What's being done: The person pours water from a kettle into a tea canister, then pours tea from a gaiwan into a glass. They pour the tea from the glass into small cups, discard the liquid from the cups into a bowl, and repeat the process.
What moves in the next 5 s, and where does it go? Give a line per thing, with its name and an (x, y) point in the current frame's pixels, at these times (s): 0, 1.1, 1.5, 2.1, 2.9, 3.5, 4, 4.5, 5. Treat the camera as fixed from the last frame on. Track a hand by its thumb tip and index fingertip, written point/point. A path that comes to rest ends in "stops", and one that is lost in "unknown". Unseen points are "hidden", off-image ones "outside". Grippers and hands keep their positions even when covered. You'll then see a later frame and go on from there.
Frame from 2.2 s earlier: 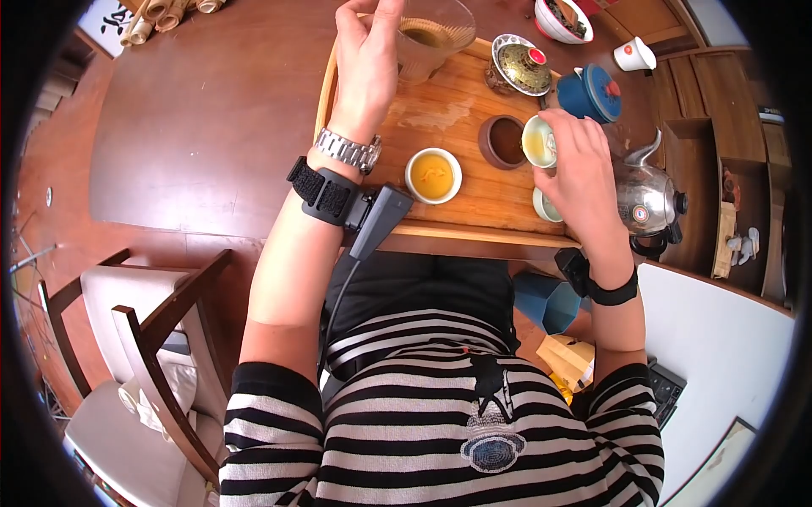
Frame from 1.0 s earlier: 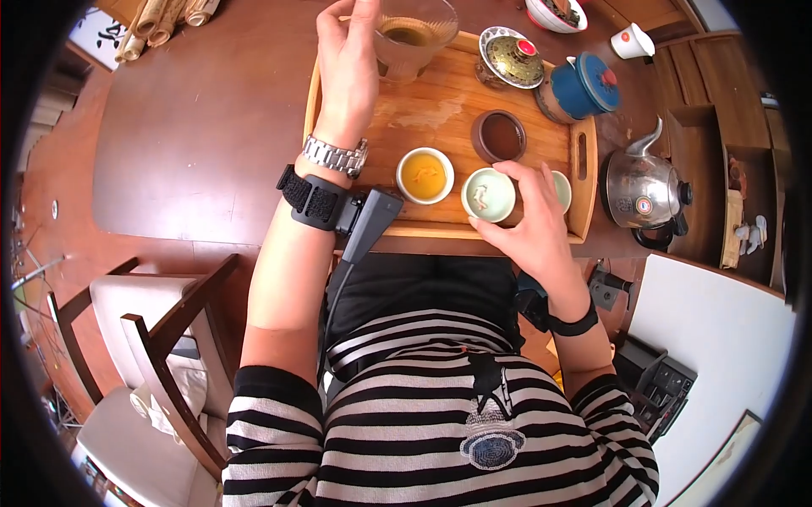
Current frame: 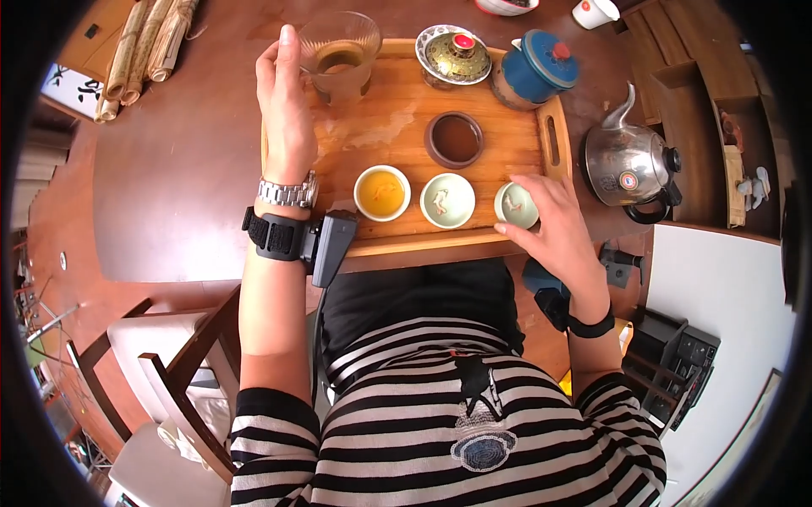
brown clay cup: (454, 139) (454, 139) (454, 139) (454, 139) (475, 129) (591, 61) (577, 56) (562, 59) (523, 107)
blue teapot lid with red knob: (552, 58) (577, 63) (516, 145) (505, 147) stops
right hand: (510, 220)/(521, 175) (586, 63)/(589, 52) (521, 144)/(529, 130) (487, 171)/(490, 111) (472, 163)/(473, 95) (575, 78)/(590, 42) (585, 80)/(583, 26) (590, 70)/(562, 30) (512, 140)/(515, 70)

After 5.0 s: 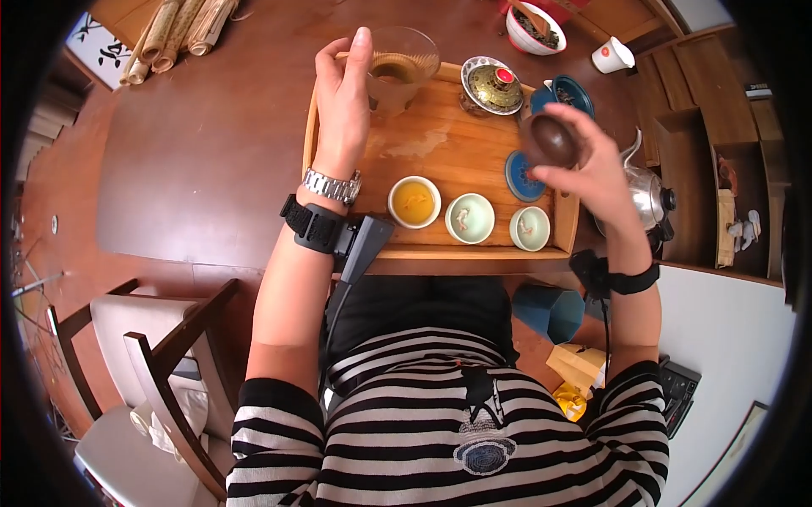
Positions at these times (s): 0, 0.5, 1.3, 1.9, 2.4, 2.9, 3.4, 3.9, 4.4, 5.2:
pale green teacup: (414, 202) (414, 202) (415, 202) (537, 125) (604, 106) (587, 101) (591, 99) (438, 202) (414, 210) (413, 210)
brown clay cup: (551, 141) (478, 151) stops
left hand: (366, 32)/(354, 42) (368, 33)/(351, 42) (392, 43)/(355, 42) (430, 72)/(362, 44) (427, 72)/(372, 44) (430, 74)/(364, 46) (433, 74)/(364, 44) (431, 73)/(368, 41) (432, 73)/(365, 44) (422, 60)/(370, 40)
right hand: (539, 168)/(548, 108) (467, 179)/(479, 126) (420, 231)/(412, 167) (528, 153)/(540, 98) (594, 118)/(611, 82) (604, 116)/(591, 77) (603, 115)/(597, 75) (442, 225)/(433, 168) (430, 232)/(433, 173) (533, 178)/(539, 170)

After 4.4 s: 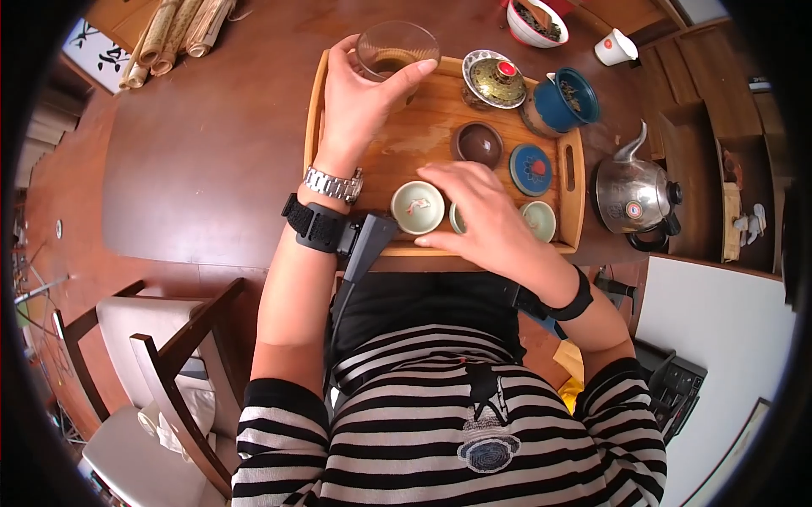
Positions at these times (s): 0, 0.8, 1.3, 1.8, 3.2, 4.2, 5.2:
blue teapot lid with red knob: (530, 169) (536, 169) (581, 93) (574, 93) (577, 94) (577, 94) (579, 102)
stainless steel kettle: (632, 194) (632, 194) (632, 194) (632, 194) (632, 194) (632, 194) (720, 243)
left hand: (432, 68)/(364, 41) (421, 56)/(369, 37) (412, 52)/(368, 38) (414, 51)/(368, 36) unknown
right hand: (433, 229)/(435, 170) (537, 173)/(543, 165) (583, 87)/(589, 84) (579, 88)/(583, 87) (575, 188)/(583, 176) (578, 192)/(589, 185) (679, 219)/(668, 210)

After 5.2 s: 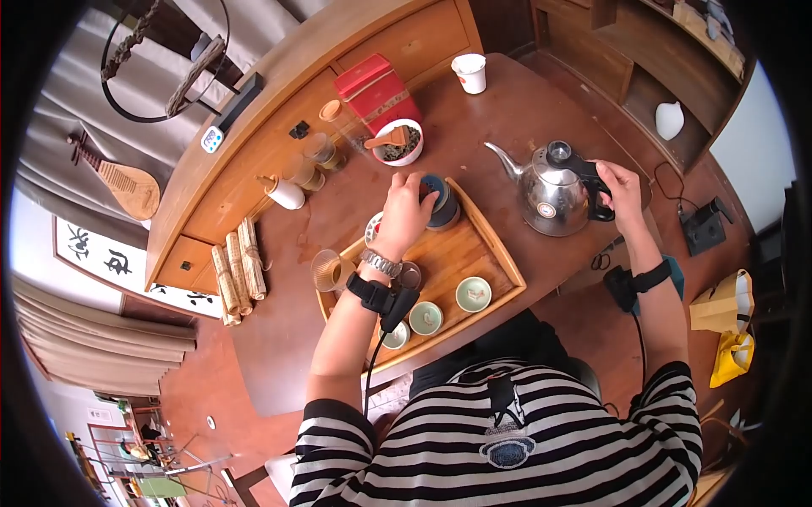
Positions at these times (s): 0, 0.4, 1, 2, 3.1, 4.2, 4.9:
blue teapot lid with red knob: (433, 191) (422, 182) (411, 191) (410, 189) (433, 193) (421, 194) (428, 192)
stainless steel kettle: (556, 191) (546, 180) (475, 155) (511, 150) (558, 194) (523, 192) (523, 192)
left hand: (432, 194)/(423, 177) (415, 182)/(409, 179) (400, 187)/(403, 185) (398, 186)/(399, 183) (429, 192)/(423, 184) (381, 225)/(377, 217) unknown
right hand: (597, 163)/(586, 165) (555, 133)/(556, 136) (406, 136)/(439, 107) (489, 99)/(515, 96) (618, 171)/(604, 183) (422, 198)/(418, 182) (423, 192)/(421, 179)

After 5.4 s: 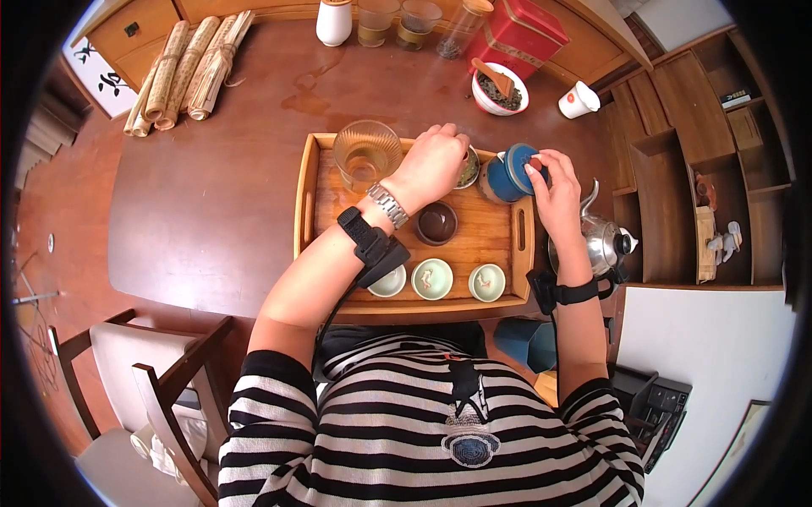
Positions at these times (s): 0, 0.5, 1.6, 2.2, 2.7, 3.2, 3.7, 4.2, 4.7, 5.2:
blue teapot lid with red knob: (523, 167) (527, 168) (529, 158) (490, 162) (477, 165) (474, 167) (476, 156) (473, 152) (473, 153) (485, 140)
blue ceramic teapot: (501, 180) (501, 180) (512, 175) (501, 174) (490, 174) (489, 172) (496, 161) (495, 159) (494, 158) (505, 151)
patterned gaiwan lid with red knob: (467, 166) (466, 164) (460, 128) (457, 129) (457, 130) (455, 127) (444, 113) (437, 111) (436, 110) (432, 107)
left hand: (460, 163)/(459, 150) (460, 163)/(459, 148) (449, 137)/(446, 120) (448, 136)/(444, 118) (448, 135)/(445, 117) (443, 131)/(443, 112) (431, 117)/(432, 100) (428, 115)/(425, 98) (426, 114)/(424, 96) (423, 113)/(419, 95)
right hand: (531, 168)/(539, 158) (512, 188)/(536, 156) (510, 183)/(534, 142) (490, 183)/(486, 137) (489, 185)/(468, 142) (495, 181)/(466, 147) (501, 172)/(463, 135) (500, 167)/(462, 131) (501, 163)/(463, 132) (499, 165)/(473, 120)

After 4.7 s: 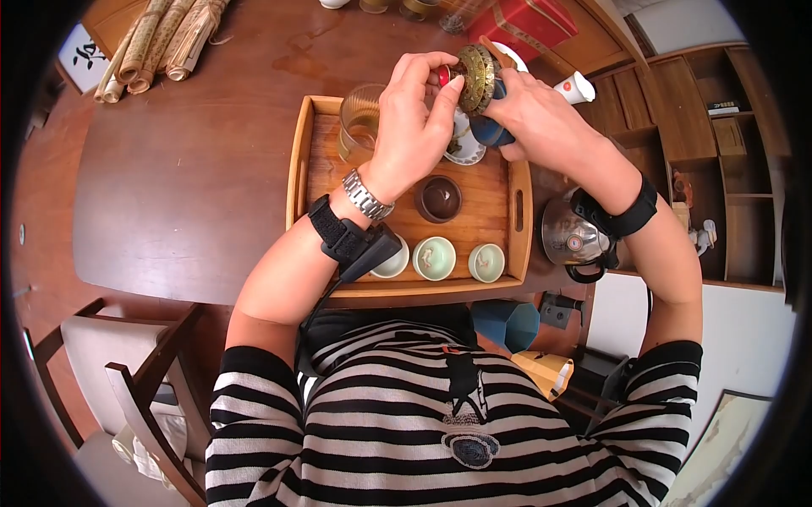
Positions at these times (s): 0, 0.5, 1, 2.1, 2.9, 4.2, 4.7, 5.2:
blue teapot lid with red knob: (490, 129) (505, 117) (518, 123) (494, 126) stops
blue ceramic teapot: (502, 137) (515, 131) (525, 141) (507, 133) stops
right hand: (516, 143)/(483, 107) (516, 144)/(496, 96) (519, 157)/(514, 102) (519, 137)/(482, 101) (523, 140)/(488, 105) (526, 135)/(503, 107) (522, 133)/(507, 100) (523, 132)/(509, 95)

